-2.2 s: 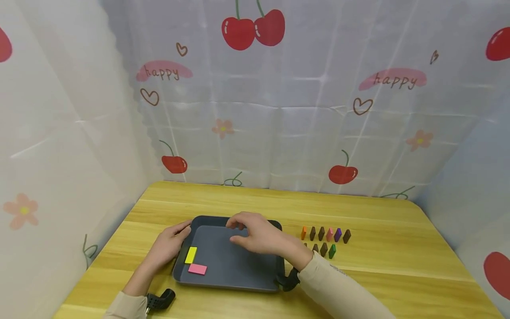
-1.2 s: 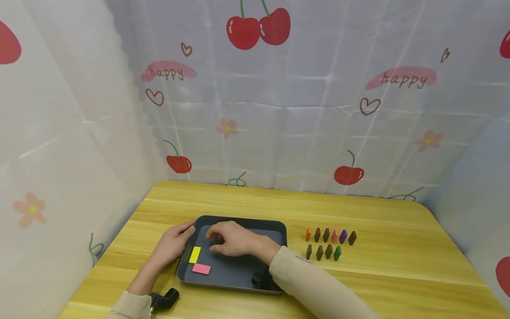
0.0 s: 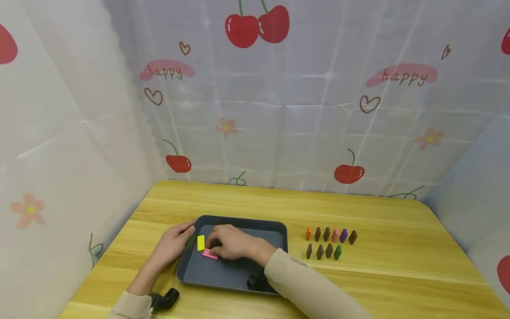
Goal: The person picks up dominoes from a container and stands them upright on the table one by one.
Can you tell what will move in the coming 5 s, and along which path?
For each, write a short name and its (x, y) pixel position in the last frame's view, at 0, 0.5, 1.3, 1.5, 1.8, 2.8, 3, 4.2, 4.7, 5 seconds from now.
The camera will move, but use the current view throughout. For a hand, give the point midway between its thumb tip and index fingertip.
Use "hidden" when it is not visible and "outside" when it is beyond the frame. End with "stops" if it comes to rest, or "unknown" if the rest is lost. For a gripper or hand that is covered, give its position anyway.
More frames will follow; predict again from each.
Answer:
pink domino: (210, 254) (213, 251) (214, 251) (216, 250) (226, 245) (260, 243) (264, 244) (313, 246) (337, 240) (350, 239)
right hand: (211, 251) (213, 247) (214, 254) (217, 251) (227, 246) (260, 247) (266, 247) (312, 249) (335, 239) (347, 237)

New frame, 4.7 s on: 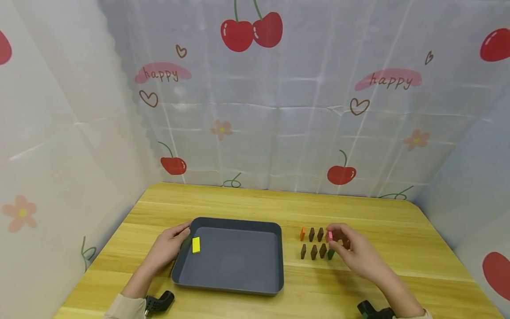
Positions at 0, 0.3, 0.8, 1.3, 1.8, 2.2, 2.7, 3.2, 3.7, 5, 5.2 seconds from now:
pink domino: (331, 237) (343, 236) (340, 251) stops
right hand: (329, 237) (340, 235) (338, 252) (338, 254) (338, 247) (323, 239) (289, 233) (258, 231) (234, 231) (198, 240) (197, 242)

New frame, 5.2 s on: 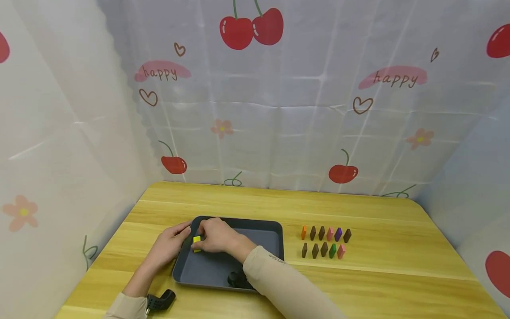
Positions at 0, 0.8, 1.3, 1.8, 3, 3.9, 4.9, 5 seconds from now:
yellow domino: (197, 243) (201, 241) (204, 242) (202, 241) (229, 251) (293, 252) (355, 246) (356, 248)
right hand: (198, 241) (200, 245) (202, 245) (202, 242) (228, 252) (291, 254) (352, 248) (353, 249)

